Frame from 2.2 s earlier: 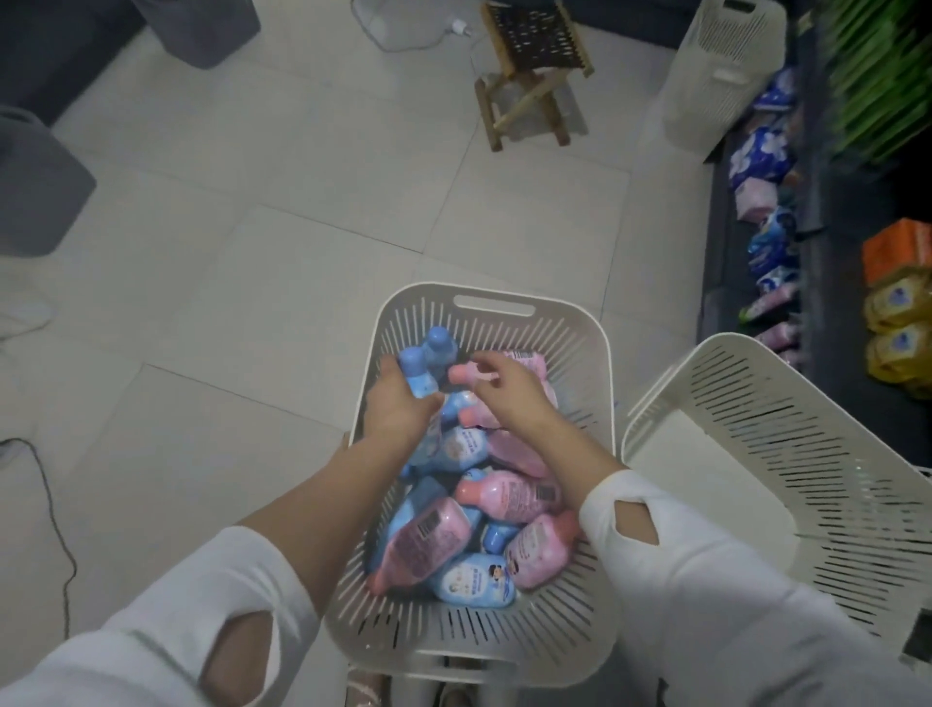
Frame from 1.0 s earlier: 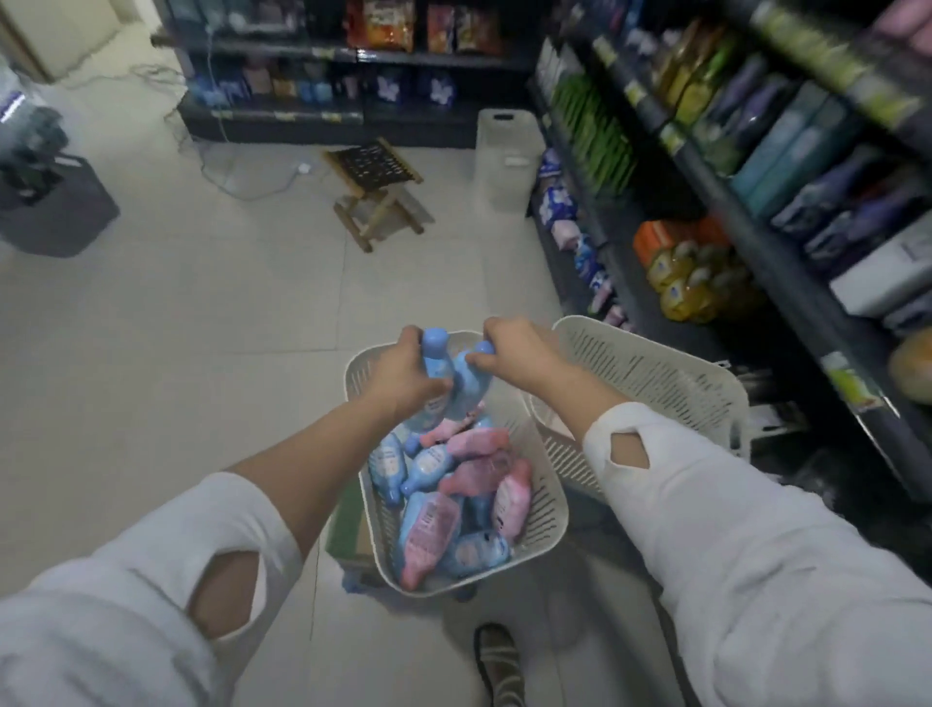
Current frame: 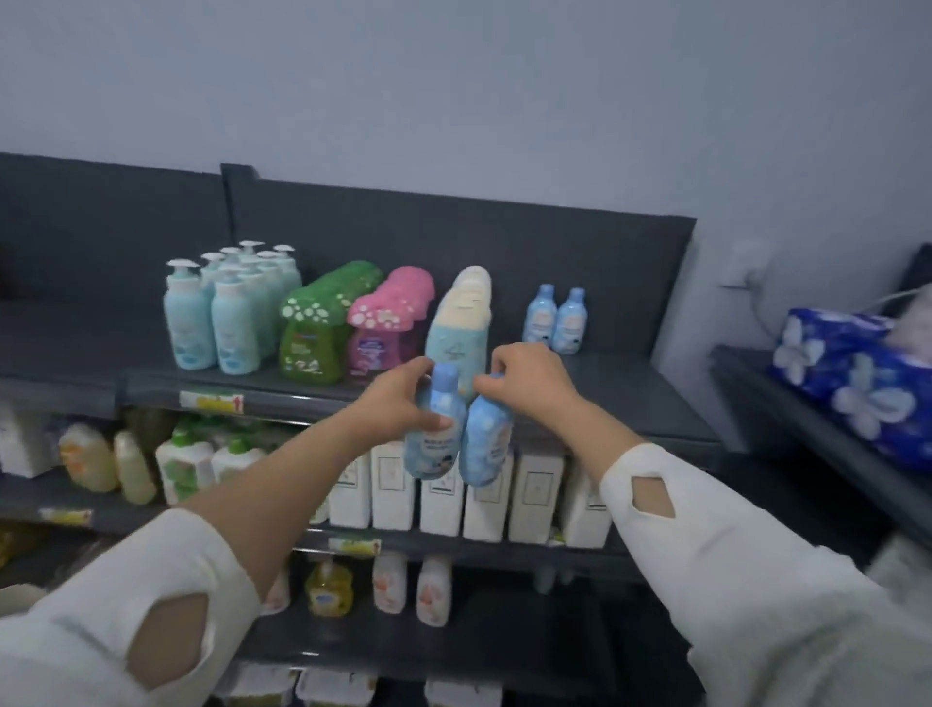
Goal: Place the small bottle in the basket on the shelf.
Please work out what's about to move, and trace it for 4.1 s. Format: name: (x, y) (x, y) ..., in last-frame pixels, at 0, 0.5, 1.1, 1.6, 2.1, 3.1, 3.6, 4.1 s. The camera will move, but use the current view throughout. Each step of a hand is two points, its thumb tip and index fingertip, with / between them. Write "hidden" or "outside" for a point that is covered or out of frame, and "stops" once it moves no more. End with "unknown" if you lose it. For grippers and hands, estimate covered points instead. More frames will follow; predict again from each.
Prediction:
small blue bottle: (435, 424) (563, 337) (552, 325) (557, 323) (558, 322) hidden hidden hidden
small blue bottle: (486, 434) (600, 361) (582, 328) (586, 325) (585, 326) hidden hidden hidden
left hand: (450, 424)/(444, 379) (571, 336)/(561, 308) (555, 318)/(554, 292) (561, 313)/(559, 295) (566, 291)/(560, 273) outside outside outside
right hand: (480, 379)/(501, 386) (606, 315)/(614, 327) (579, 295)/(591, 302) (580, 307)/(588, 304) (589, 291)/(595, 276) (73, 352)/(88, 337) outside outside

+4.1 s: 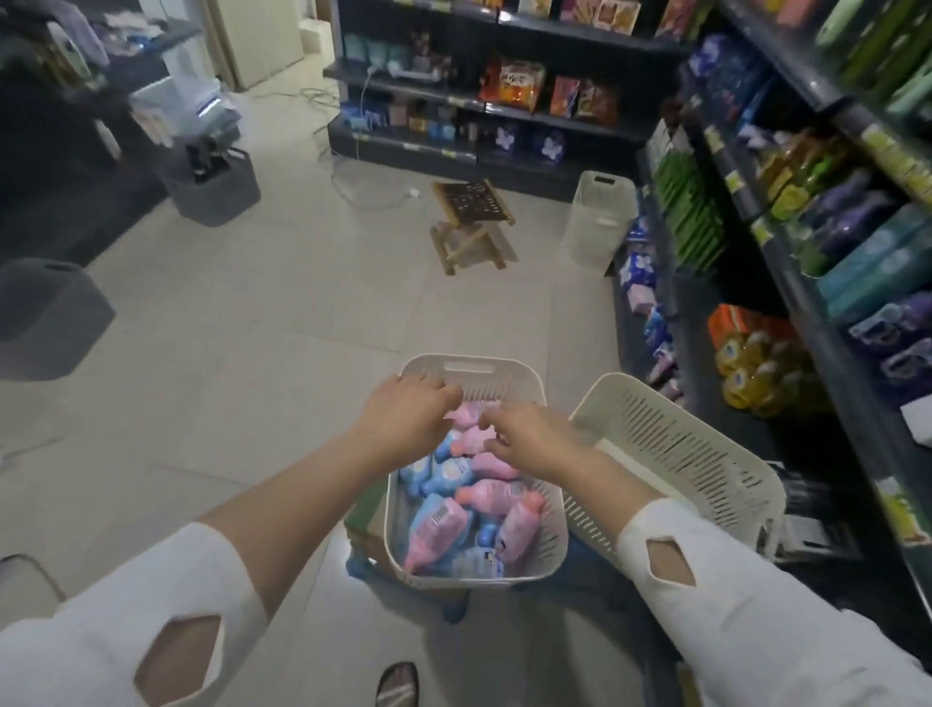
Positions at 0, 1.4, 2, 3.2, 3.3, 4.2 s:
small blue bottle: (415, 472) (415, 472) (434, 429) (889, 578) outside hidden
small blue bottle: (450, 475) (436, 487) (450, 457) outside outside hidden
left hand: (449, 406)/(454, 391) (414, 491)/(407, 492) (425, 427)/(417, 428) outside outside unknown
right hand: (485, 429)/(475, 409) (451, 492)/(447, 480) (457, 447)/(452, 435) outside outside unknown

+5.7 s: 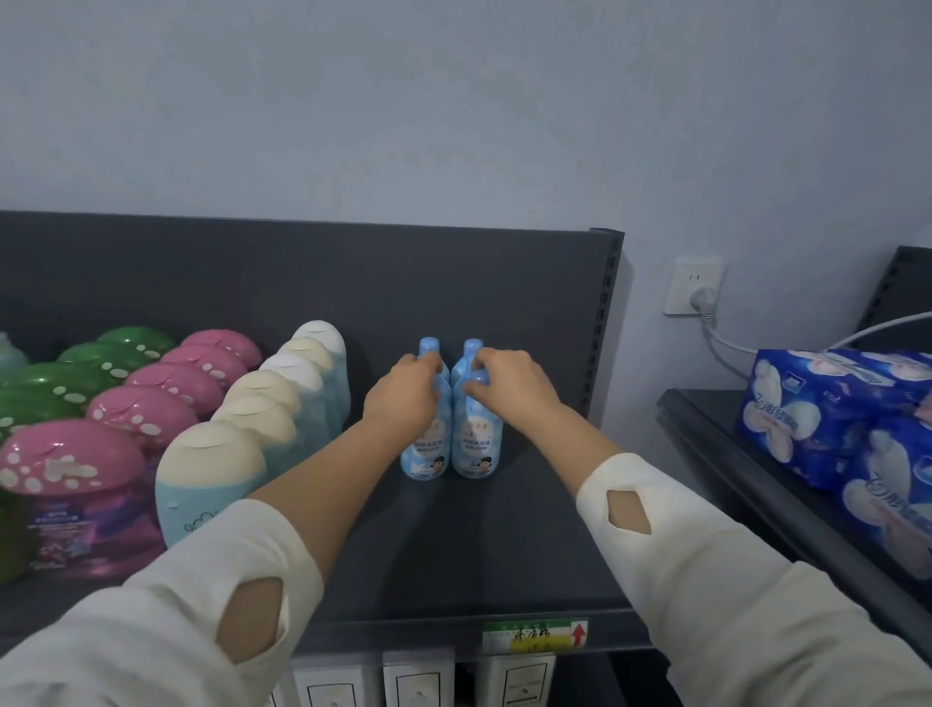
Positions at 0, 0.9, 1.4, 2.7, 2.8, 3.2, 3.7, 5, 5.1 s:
left hand: (429, 382)/(435, 364) outside unknown
right hand: (471, 377)/(477, 371) outside/(30, 380) unknown

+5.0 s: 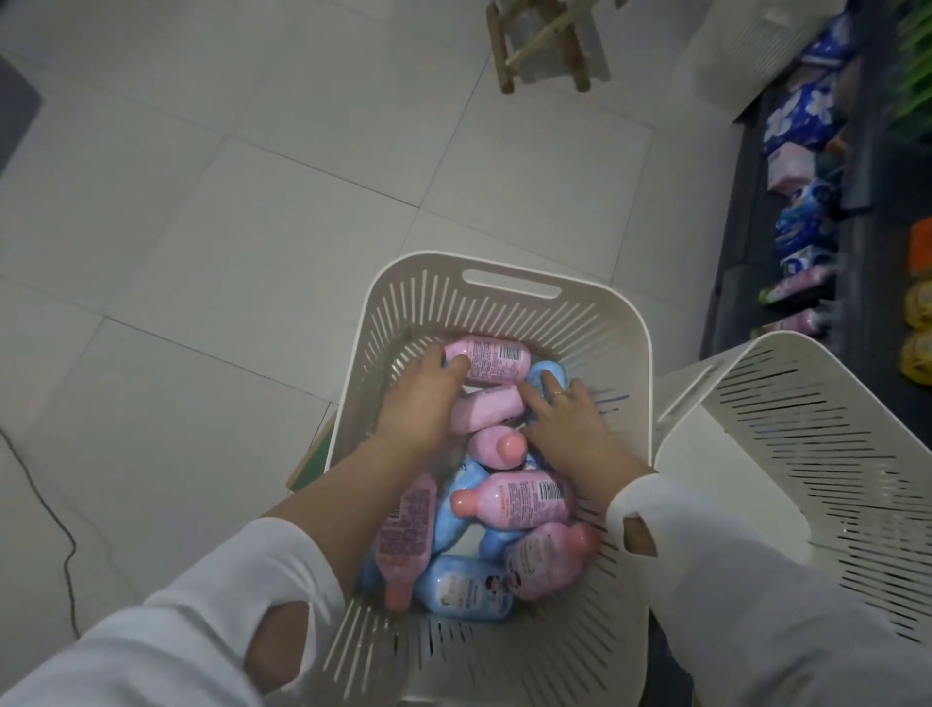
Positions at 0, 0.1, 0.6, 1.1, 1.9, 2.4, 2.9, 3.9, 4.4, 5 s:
small blue bottle: hidden hidden (454, 379) (494, 374) hidden hidden hidden hidden hidden hidden
small blue bottle: (546, 385) (545, 382) (526, 394) (571, 390) hidden hidden hidden hidden hidden hidden
left hand: (456, 398)/(455, 366) (448, 391)/(452, 359) (447, 377)/(448, 346) (491, 351)/(507, 336) unknown
right hand: (523, 432)/(508, 417) (520, 432)/(505, 418) (515, 405)/(509, 385) (561, 382)/(566, 358) unknown

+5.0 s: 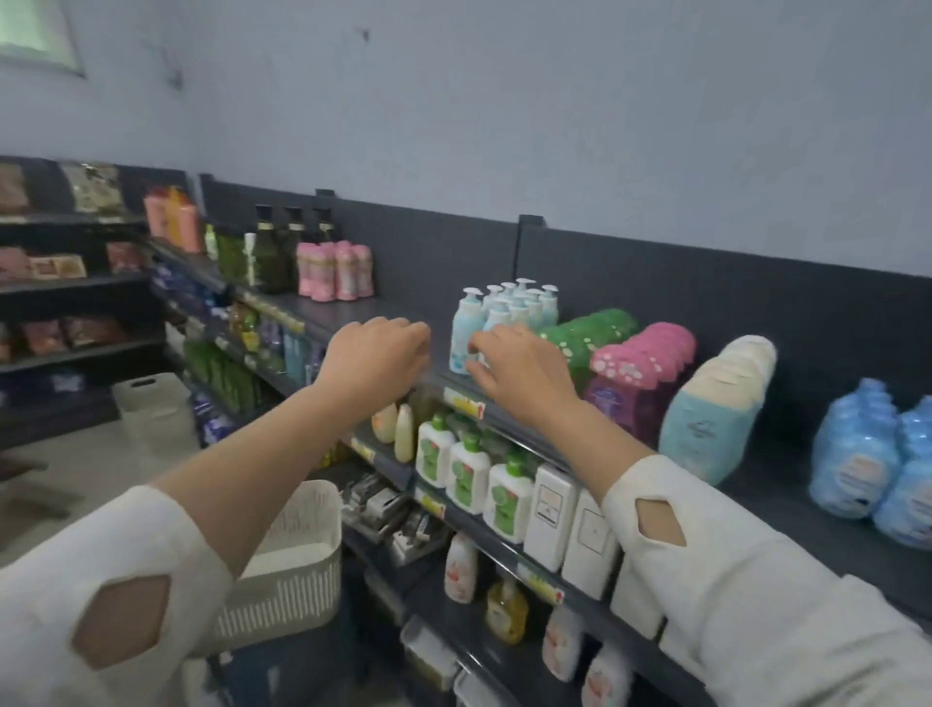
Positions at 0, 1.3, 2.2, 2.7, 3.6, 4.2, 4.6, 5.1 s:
small blue bottle: outside outside outside outside outside outside (39, 706) outside
small pink bottle: (93, 695) (93, 695) (89, 697) (26, 673) outside stops
small pink bottle: (49, 681) (49, 681) (54, 685) (67, 632) stops
left hand: (428, 344)/(422, 340) outside outside outside outside outside outside/(5, 706) outside
right hand: (468, 355)/(476, 345) (23, 602)/(19, 604) (65, 667)/(64, 668) (83, 622)/(73, 621) outside outside outside/(50, 703) outside

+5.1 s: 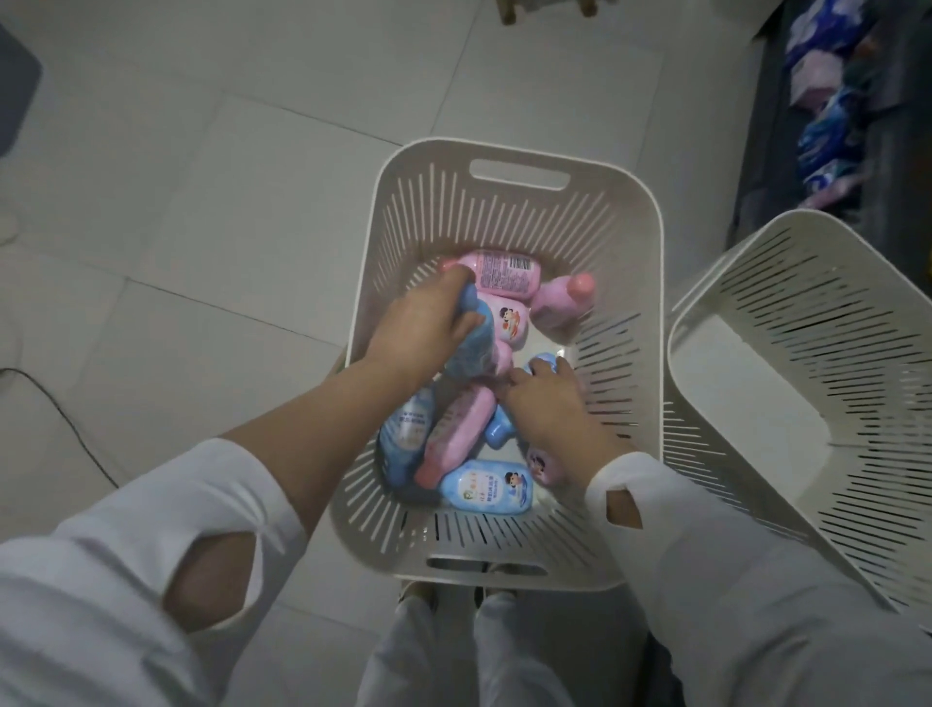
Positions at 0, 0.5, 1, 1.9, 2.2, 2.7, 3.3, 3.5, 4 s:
small blue bottle: (470, 335) (473, 354) (498, 317) hidden hidden hidden hidden hidden hidden
small blue bottle: (518, 404) (500, 406) (541, 375) hidden hidden hidden hidden hidden hidden
left hand: (477, 309)/(469, 278) (485, 326)/(489, 295) (508, 303)/(524, 264) unknown
right hand: (512, 420)/(498, 379) (514, 418)/(500, 370) (519, 379)/(552, 332) unknown

